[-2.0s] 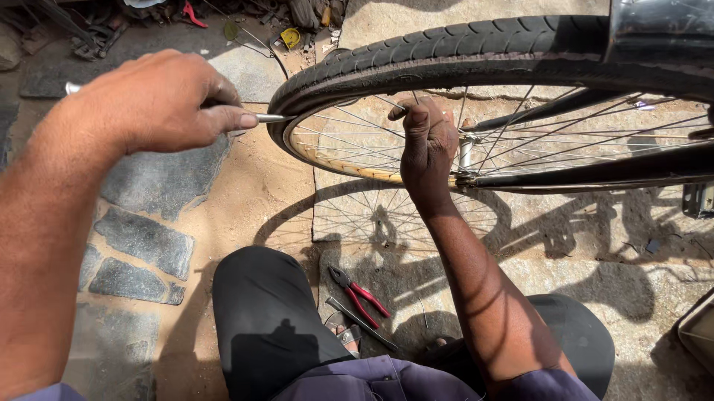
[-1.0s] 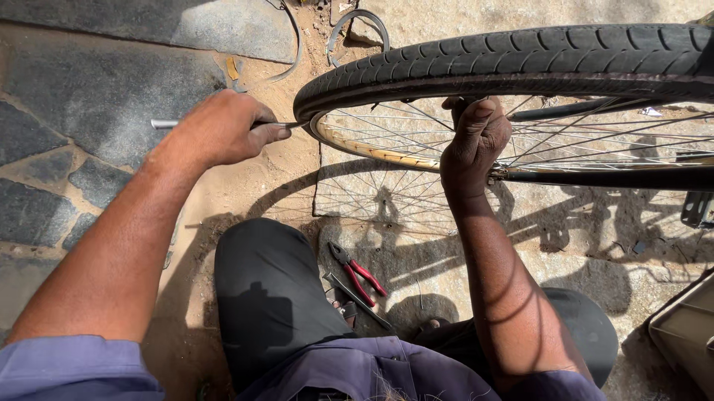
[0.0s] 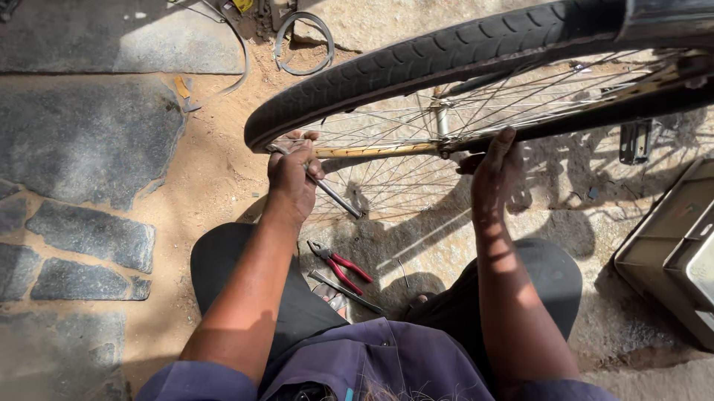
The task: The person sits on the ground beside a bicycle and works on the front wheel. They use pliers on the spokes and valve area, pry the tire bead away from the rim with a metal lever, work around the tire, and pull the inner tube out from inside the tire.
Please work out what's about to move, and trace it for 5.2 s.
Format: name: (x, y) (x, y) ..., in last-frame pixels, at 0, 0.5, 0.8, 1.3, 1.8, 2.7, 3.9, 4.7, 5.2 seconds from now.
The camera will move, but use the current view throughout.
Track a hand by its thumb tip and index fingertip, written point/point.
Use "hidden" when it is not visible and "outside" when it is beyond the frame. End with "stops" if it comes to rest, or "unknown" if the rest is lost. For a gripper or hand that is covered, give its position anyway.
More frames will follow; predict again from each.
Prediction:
metal tire lever: (324, 187) (397, 105) (331, 220) (243, 113) (282, 32) (177, 97) (226, 129) (314, 151) (235, 112)
bicycle front wheel with black tire: (444, 106) (453, 104) (444, 102) (454, 97) (455, 79) (434, 87) (439, 95) (433, 96) (440, 105)
left hand: (308, 143)/(302, 132) (414, 120)/(410, 77) (332, 232)/(330, 223) (244, 131)/(230, 120) (283, 28)/(242, 22) (219, 109)/(208, 97) (270, 137)/(246, 143) (305, 140)/(318, 143) (273, 140)/(235, 109)
right hand: (511, 134)/(488, 141) (509, 125)/(482, 139) (496, 125)/(477, 151) (418, 103)/(433, 67) (427, 65)/(402, 79) (427, 57)/(402, 71) (433, 90)/(429, 115) (420, 75)/(405, 76) (525, 137)/(489, 134)

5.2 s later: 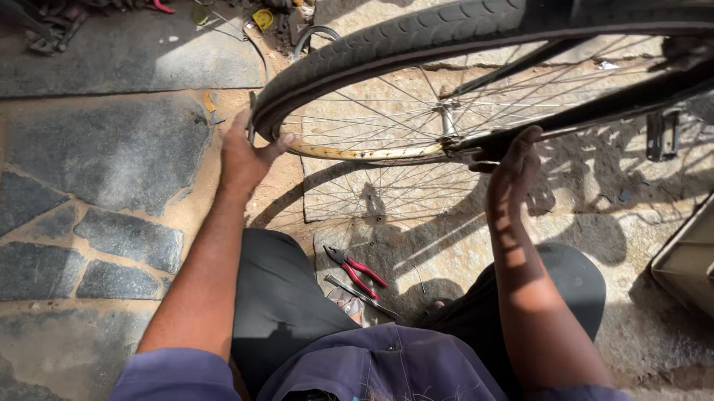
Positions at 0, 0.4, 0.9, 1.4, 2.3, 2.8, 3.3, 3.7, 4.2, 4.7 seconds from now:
metal tire lever: (252, 120) (283, 73) (239, 125) (262, 76) (338, 141) (201, 109) (245, 97) (125, 55) (326, 177) (208, 122)
bicycle front wheel with black tire: (448, 106) (461, 120) (459, 98) (446, 100) (443, 99) (442, 96) (433, 83) (431, 105) (434, 94) (435, 98)
left hand: (287, 146)/(252, 117) (310, 100)/(267, 76) (226, 147)/(223, 130) (248, 95)/(230, 92) (345, 149)/(343, 151) (240, 126)/(234, 119) (278, 95)/(277, 103) (259, 137)/(239, 134) (340, 185)/(338, 183) (250, 146)/(245, 142)
right hand: (537, 135)/(502, 134) (540, 138)/(489, 148) (429, 135)/(436, 119) (391, 82)/(387, 101) (391, 75)/(394, 98) (395, 75)/(400, 100) (391, 62)/(405, 89) (396, 98)/(397, 108) (396, 77)/(403, 99) (389, 89)/(394, 96)

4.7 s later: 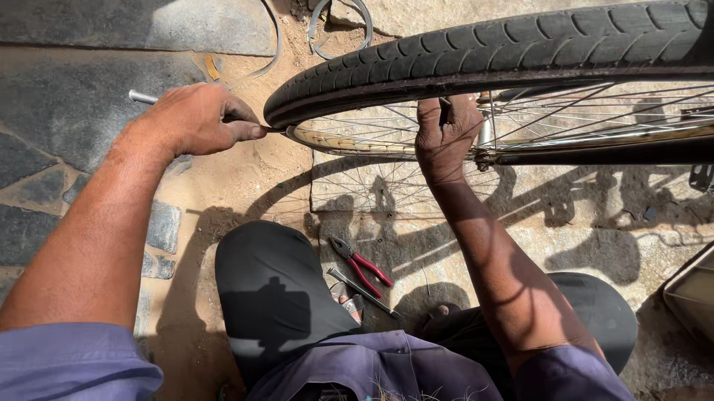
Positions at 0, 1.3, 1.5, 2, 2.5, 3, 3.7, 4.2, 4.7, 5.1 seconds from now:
metal tire lever: (218, 116) (331, 183) (348, 174) (252, 158) (304, 144) (370, 254) (369, 271) stops
bicycle front wheel with black tire: (485, 111) (481, 118) (503, 110) (505, 85) (497, 135) (497, 135) (497, 135) (497, 135) (492, 98) (488, 100)
left hand: (262, 138)/(256, 132) (328, 135)/(326, 126) (344, 134)/(341, 111) (265, 162)/(265, 150) (312, 153)/(310, 140) (372, 270)/(384, 256) (376, 225)/(386, 201) (357, 179)/(314, 158) (329, 63)/(297, 44) (368, 66)/(313, 7)
right hand: (430, 92)/(431, 98) (421, 102)/(414, 103) (505, 75)/(465, 87) (560, 61)/(511, 52) (390, 115)/(406, 82) (407, 136)/(406, 103) (389, 221)/(402, 223) (422, 206)/(423, 203) (417, 209)/(428, 206) (416, 205)/(427, 199)

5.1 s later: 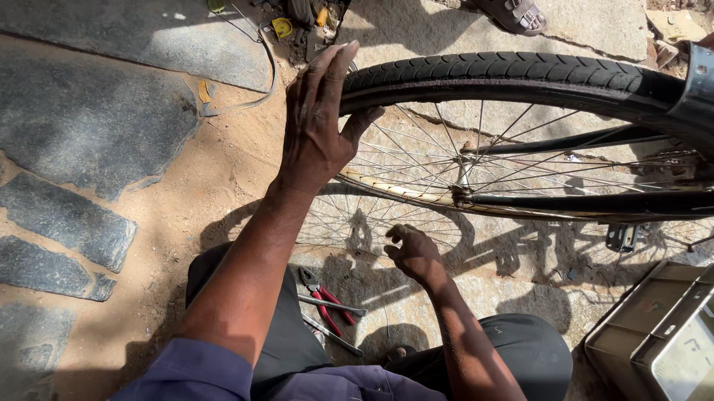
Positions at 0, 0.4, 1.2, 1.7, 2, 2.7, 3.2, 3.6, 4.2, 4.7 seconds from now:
bicycle front wheel with black tire: (466, 156) (458, 170) (474, 171) (478, 166) (476, 171) (487, 171) (490, 173) (492, 175) (495, 173) (491, 168)
left hand: (367, 116)/(333, 62) (350, 102)/(307, 63) (335, 124)/(304, 116) (342, 131)/(339, 138) (340, 134)/(331, 145) (347, 140)/(333, 141) (346, 138)/(337, 138) (348, 142)/(336, 149) stops
right hand: (383, 246)/(393, 241) (444, 212)/(449, 209) (487, 200)/(488, 204) (472, 199)/(482, 201) (471, 196)/(483, 200) (484, 197)/(512, 202) (355, 208)/(389, 182) (349, 205)/(376, 191) (367, 192)/(371, 190) (374, 190)/(375, 188)

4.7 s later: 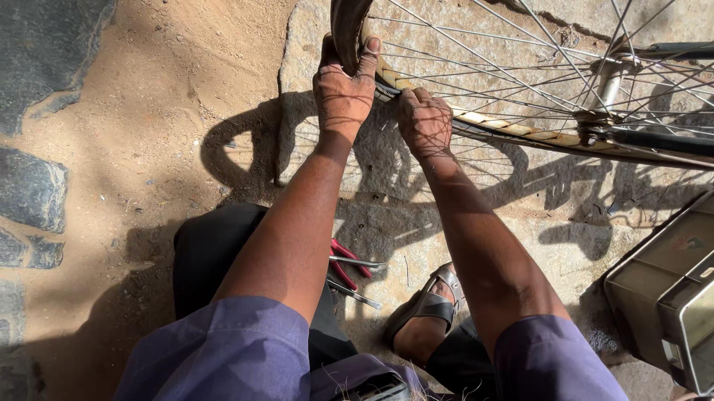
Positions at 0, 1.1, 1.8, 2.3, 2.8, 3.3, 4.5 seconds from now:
bicycle front wheel with black tire: (605, 84) (608, 86) (600, 98) (579, 106) (583, 99) (582, 103) (591, 97)
black rubber inner tube: (396, 98) (425, 164) (509, 170) (310, 180) (373, 203) (410, 154) (417, 204)
left hand: (382, 32)/(358, 29) (383, 33)/(368, 31) (365, 28)/(333, 16) (356, 36)/(330, 10) (346, 60)/(339, 9) (362, 61)/(341, 51) (333, 8)/outside
right hand: (401, 104)/(404, 101) (455, 135)/(439, 148) (502, 170)/(496, 183) (308, 183)/(307, 189) (397, 193)/(403, 167) (393, 82)/(385, 112) (353, 89)/(361, 140)

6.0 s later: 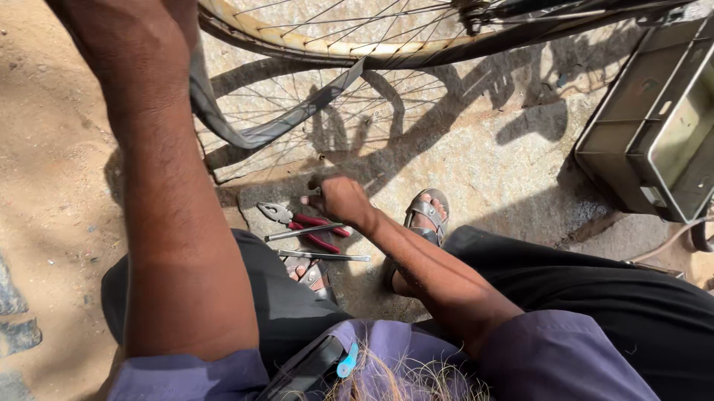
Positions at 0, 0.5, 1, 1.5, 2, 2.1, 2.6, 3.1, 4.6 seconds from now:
black rubber inner tube: (254, 136) (254, 136) (254, 136) (254, 136) (254, 136) (254, 136) (364, 105) (383, 66) outside
right hand: (303, 195)/(310, 179) outside outside outside outside outside outside (376, 51)/(382, 57) outside

